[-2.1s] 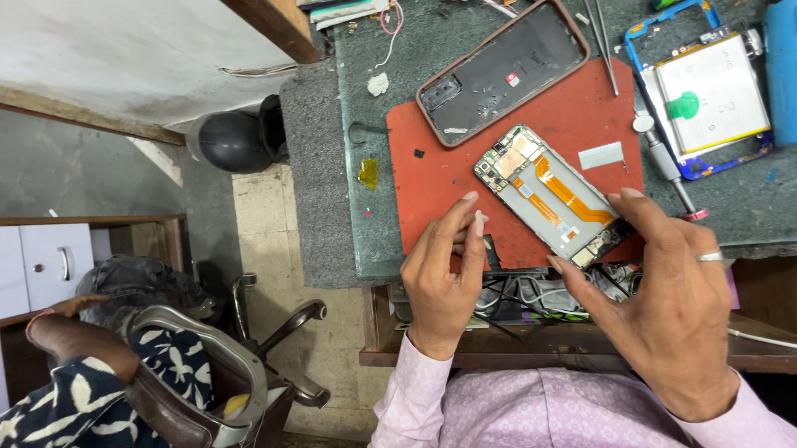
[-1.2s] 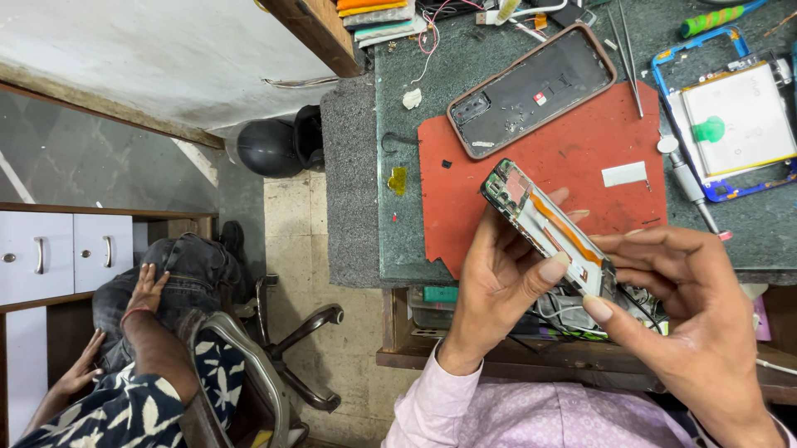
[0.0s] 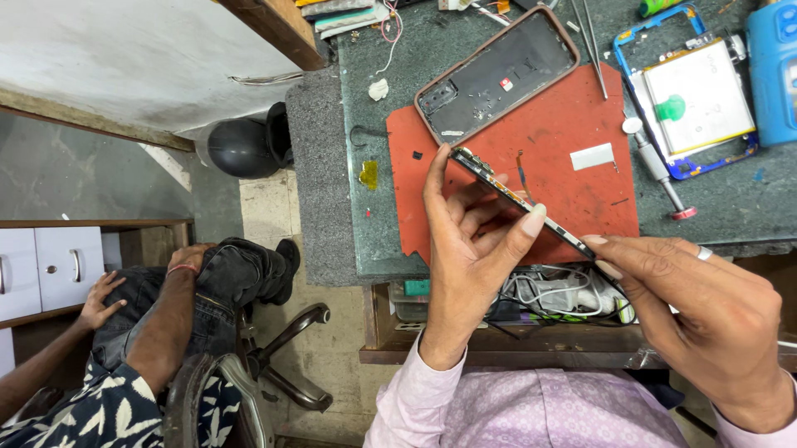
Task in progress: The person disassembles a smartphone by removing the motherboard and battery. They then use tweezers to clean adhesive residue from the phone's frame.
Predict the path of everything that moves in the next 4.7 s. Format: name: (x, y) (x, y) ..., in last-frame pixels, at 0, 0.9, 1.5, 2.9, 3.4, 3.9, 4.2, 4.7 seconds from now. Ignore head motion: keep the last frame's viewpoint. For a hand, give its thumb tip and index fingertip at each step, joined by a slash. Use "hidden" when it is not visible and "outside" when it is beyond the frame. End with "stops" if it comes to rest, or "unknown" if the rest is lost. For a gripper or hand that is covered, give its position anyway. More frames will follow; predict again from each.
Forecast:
opened smartphone body with screen: (533, 214) (494, 211) (486, 185) (529, 192) (519, 204) (535, 199) (542, 199) (536, 199)
thin metal prying blade: (592, 157) (592, 157) (585, 166) (566, 188) (550, 182) (554, 178) (556, 176) hidden
phone motherboard: (476, 162) (490, 154) hidden hidden hidden hidden hidden hidden
left hand: (534, 221)/(447, 151) (522, 214)/(434, 134) (507, 210)/(452, 137) (485, 185)/(465, 154) (482, 205)/(482, 172) (505, 201)/(509, 162) (519, 203)/(512, 163) (539, 222)/(517, 181)
right hand: (614, 263)/(600, 238) (615, 172)/(608, 142) (605, 178)/(594, 155) (585, 194)/(588, 181) (572, 191)/(577, 171) (578, 185)/(586, 160) (578, 183)/(590, 158) (578, 205)/(578, 185)

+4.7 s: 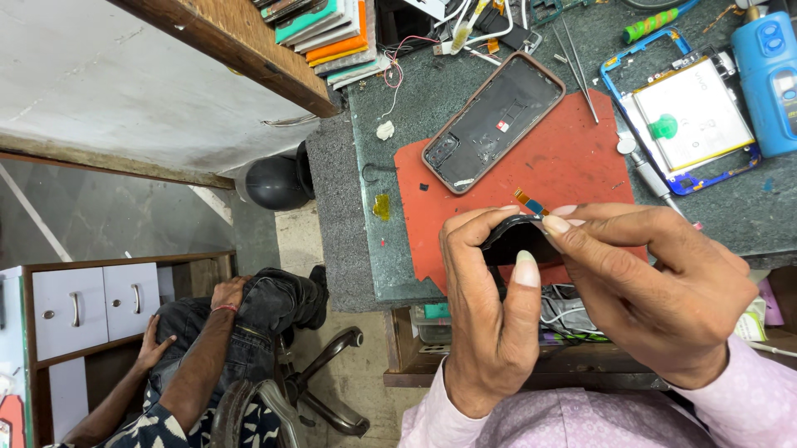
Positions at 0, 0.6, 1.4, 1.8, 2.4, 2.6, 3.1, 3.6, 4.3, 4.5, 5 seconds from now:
opened smartphone body with screen: (523, 238) (531, 242) (530, 249) (526, 254) (526, 253) (523, 253) (521, 257) (526, 256) (511, 255) (512, 249) (524, 239)
thin metal prying blade: hidden hidden hidden hidden (544, 258) (536, 262) (522, 272) (516, 267) (517, 260) (518, 258) (518, 253)
left hand: (525, 261)/(505, 221) (518, 258)/(514, 232) (518, 262)/(514, 242) (513, 268)/(515, 246) (503, 271)/(509, 245) (496, 272)/(506, 246) (496, 276)/(502, 252) (496, 275)/(502, 252) (489, 271)/(502, 242) (487, 264)/(498, 237) (468, 251)/(481, 227)
right hand: (567, 240)/(559, 225) (576, 251)/(566, 223) (577, 265)/(560, 234) (571, 271)/(553, 241) (575, 272)/(557, 239) (562, 277)/(562, 254) (546, 299)/(536, 276) (547, 290)/(534, 272) (554, 276)/(547, 247) (553, 265)/(552, 235) (544, 268)/(547, 257)

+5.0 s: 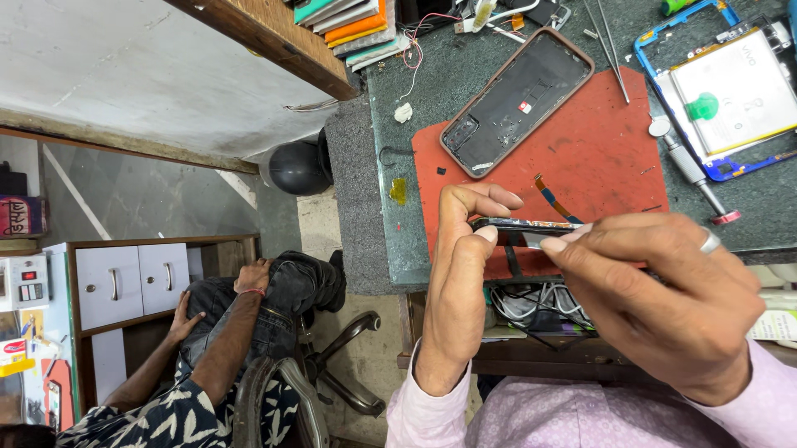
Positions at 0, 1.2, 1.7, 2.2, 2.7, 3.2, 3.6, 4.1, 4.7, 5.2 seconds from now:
opened smartphone body with screen: (542, 227) (567, 228) (570, 230) (554, 232) (555, 235) (571, 243) (582, 235) (510, 265) (498, 245) (518, 271)
thin metal prying blade: (536, 240) (535, 241) (542, 242) (547, 243) (571, 243) (599, 242) (617, 184) stops
phone motherboard: hidden hidden hidden hidden hidden hidden hidden (510, 264) (471, 206) (508, 220)
left hand: (483, 238)/(497, 213) (492, 240)/(509, 218) (505, 244)/(512, 221) (506, 248)/(516, 221) (510, 250)/(517, 226) (584, 268)/(559, 234) (592, 258)/(571, 226) (521, 302)/(502, 241) (421, 239)/(497, 189) (448, 239)/(547, 217)
right hand: (563, 257)/(566, 245) (563, 274)/(542, 246) (582, 279)/(555, 246) (581, 265)/(578, 249) (598, 250)/(605, 237) (613, 248)/(629, 227) (629, 192)/(632, 155) (538, 278)/(517, 237) (509, 323)/(510, 272) (568, 244)/(571, 218)

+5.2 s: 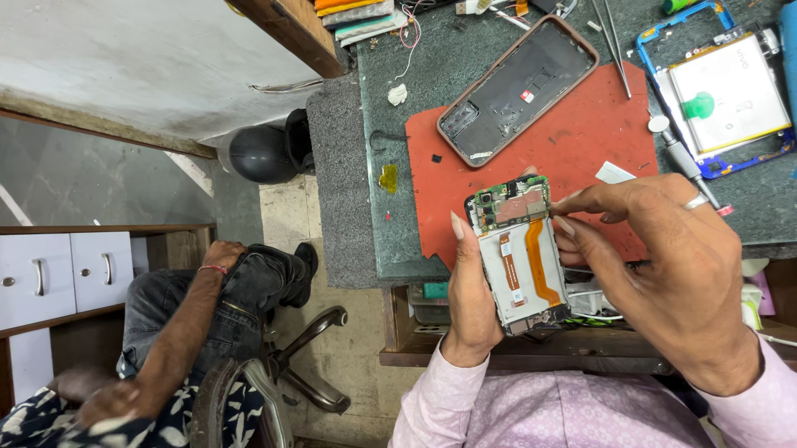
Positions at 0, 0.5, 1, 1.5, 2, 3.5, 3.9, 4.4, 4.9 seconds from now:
opened smartphone body with screen: (517, 256) (527, 263) (537, 263) (537, 260) (541, 259) (533, 254) (530, 252) (494, 231) (500, 198)
phone motherboard: (512, 203) (529, 211) (540, 202) (536, 194) (547, 199) (557, 215) (603, 165) (576, 143) (576, 143)
left hand: (447, 223)/(546, 202) (468, 220)/(555, 210) (528, 222)/(559, 199) (525, 213)/(552, 206) (531, 218)/(557, 198) (560, 236)/(516, 173) (556, 236)/(511, 169) (430, 209)/(470, 149) (562, 215)/(458, 154)
right hand: (575, 228)/(584, 200) (566, 231)/(574, 195) (594, 206)/(603, 185) (577, 227)/(578, 205) (567, 232)/(574, 205) (590, 214)/(603, 208) (627, 175)/(646, 172) (628, 158)/(633, 145) (619, 189)/(640, 174)

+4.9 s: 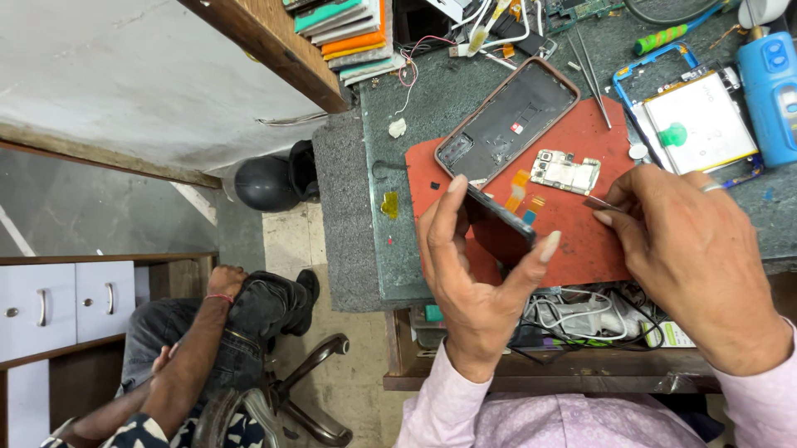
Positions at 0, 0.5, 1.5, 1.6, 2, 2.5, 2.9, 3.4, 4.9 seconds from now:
opened smartphone body with screen: (498, 228) (538, 226) (486, 247) (488, 248) (482, 249) (477, 249) (478, 249) (475, 251) (475, 257)
thin metal prying blade: (604, 203) (652, 234) (567, 239) (561, 228) (544, 221) (535, 222) (536, 223) (530, 225) (545, 246)
left hand: (556, 243)/(459, 187) (592, 222)/(524, 183) (453, 231)/(433, 228) (474, 236)/(440, 226) (522, 273)/(468, 223) (533, 275)/(499, 212) (536, 276)/(499, 212) (533, 275)/(498, 217) (534, 269)/(517, 254)
right hand: (606, 218)/(624, 204) (674, 242)/(683, 224) (589, 240)/(580, 229) (585, 232)/(572, 218) (563, 223)/(547, 207) (561, 220)/(549, 209) (562, 223)/(552, 212) (575, 231)/(538, 216) (571, 254)/(556, 236)

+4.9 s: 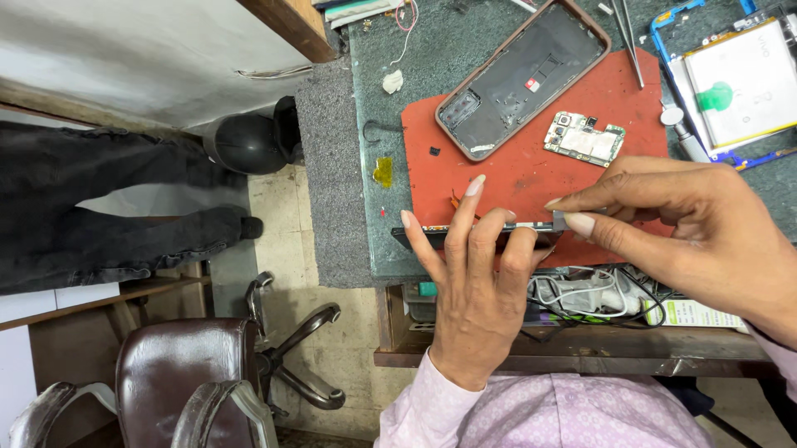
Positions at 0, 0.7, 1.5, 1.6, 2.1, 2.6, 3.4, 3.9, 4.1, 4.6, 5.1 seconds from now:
opened smartphone body with screen: (479, 233) (480, 234) (477, 238) (477, 239) (481, 239) (482, 241) (496, 239) (510, 239) (510, 240) (505, 245) (501, 247)
thin metal prying blade: (558, 220) (567, 229) (556, 233) (557, 233) (559, 235) (566, 243) (568, 240) (600, 252) (594, 255) (580, 255) (629, 198)
left hand: (545, 247)/(528, 231) (544, 250)/(525, 227) (538, 250)/(525, 235) (539, 250)/(526, 235) (531, 258)/(543, 249) (534, 253)/(544, 238) (554, 268)/(556, 245) (571, 274)/(565, 237) (570, 275)/(563, 242) (567, 280)/(561, 248) (566, 280)/(556, 256)
right hand: (588, 230)/(572, 210) (603, 238)/(585, 214) (599, 246)/(566, 217) (608, 246)/(570, 218) (591, 241)/(566, 220) (607, 267)/(578, 228) (603, 248)/(578, 222) (642, 265)/(625, 236) (622, 273)/(621, 244) (596, 272)/(602, 253) (618, 266)/(604, 224)

